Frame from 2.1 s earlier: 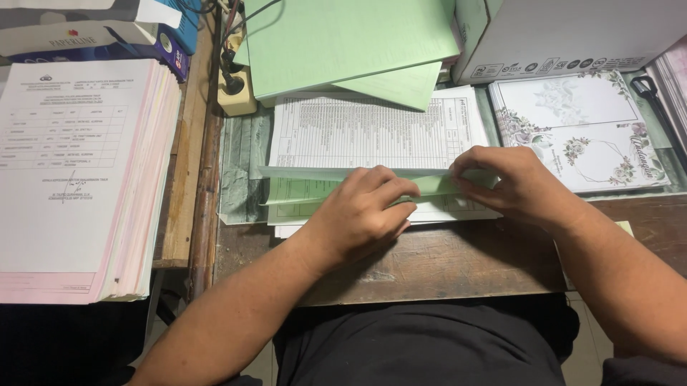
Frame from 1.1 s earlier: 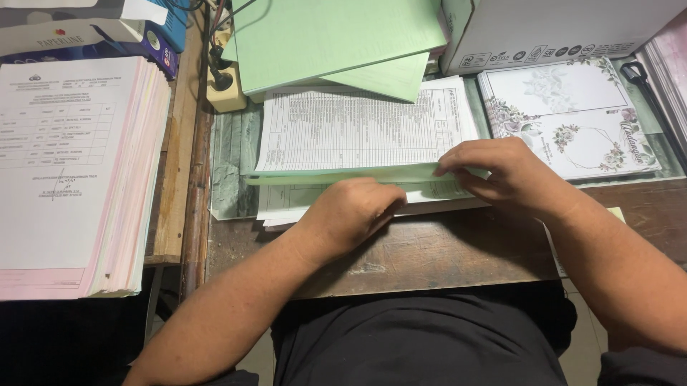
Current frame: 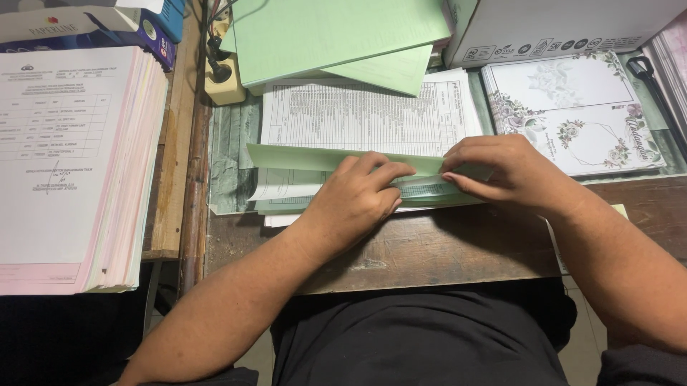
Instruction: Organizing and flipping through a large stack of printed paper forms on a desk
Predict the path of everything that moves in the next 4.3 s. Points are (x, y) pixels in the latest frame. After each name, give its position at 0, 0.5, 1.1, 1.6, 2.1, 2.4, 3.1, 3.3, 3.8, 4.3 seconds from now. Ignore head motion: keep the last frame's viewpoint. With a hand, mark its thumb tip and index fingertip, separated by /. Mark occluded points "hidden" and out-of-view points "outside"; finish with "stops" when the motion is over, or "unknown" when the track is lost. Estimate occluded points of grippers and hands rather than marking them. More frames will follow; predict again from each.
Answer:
left hand: (400, 192)/(386, 199) (396, 188)/(405, 182) (396, 196)/(412, 194) (391, 205)/(404, 198) (392, 194)/(386, 201) (403, 199)/(403, 194) (404, 193)/(409, 189) (400, 198)/(405, 195) (408, 193)/(403, 186) (405, 196)/(389, 200)
right hand: (448, 181)/(440, 174) (447, 185)/(441, 176) (460, 165)/(460, 156) (461, 164)/(457, 163) (448, 196)/(438, 187) (448, 183)/(445, 178) (448, 187)/(441, 178) (449, 187)/(442, 179) (447, 185)/(443, 178) (451, 180)/(441, 170)

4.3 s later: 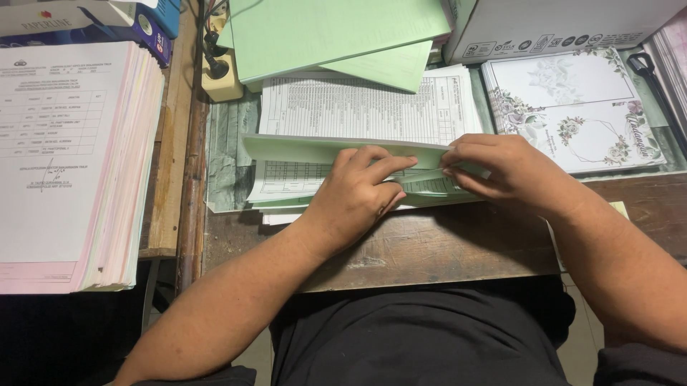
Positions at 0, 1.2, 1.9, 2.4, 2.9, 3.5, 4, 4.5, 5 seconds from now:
left hand: (405, 194)/(389, 198) (399, 187)/(408, 185) (408, 192)/(396, 195) (400, 181)/(412, 176) (407, 200)/(415, 182) (405, 196)/(415, 179) (397, 194)/(393, 199) (410, 190)/(416, 202) (392, 202)/(397, 207)
right hand: (451, 178)/(441, 168) (450, 179)/(445, 173) (449, 181)/(442, 177) (448, 183)/(441, 176) (462, 159)/(457, 142) (456, 174)/(439, 169) (447, 183)/(439, 176) (462, 161)/(448, 156) (466, 155)/(451, 161)

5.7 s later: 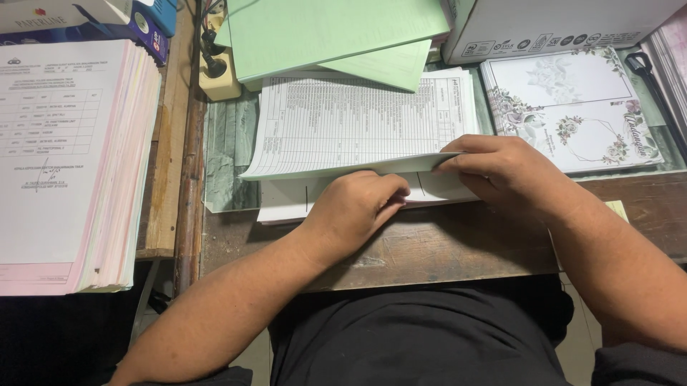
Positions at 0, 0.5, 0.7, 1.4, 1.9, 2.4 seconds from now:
stack of white, green and pink printed forms: (360, 150) (361, 151) (359, 150) (360, 150) (362, 140) (363, 126)
left hand: (402, 202)/(402, 195) (399, 197)/(396, 197) (399, 196)/(397, 195) (398, 190)/(396, 193) (391, 163)/(392, 164) (390, 158)/(393, 150)
right hand: (460, 171)/(440, 169) (448, 195)/(436, 181) (448, 187)/(439, 179) (446, 191)/(437, 181) (451, 161)/(451, 157) (454, 152)/(449, 148)

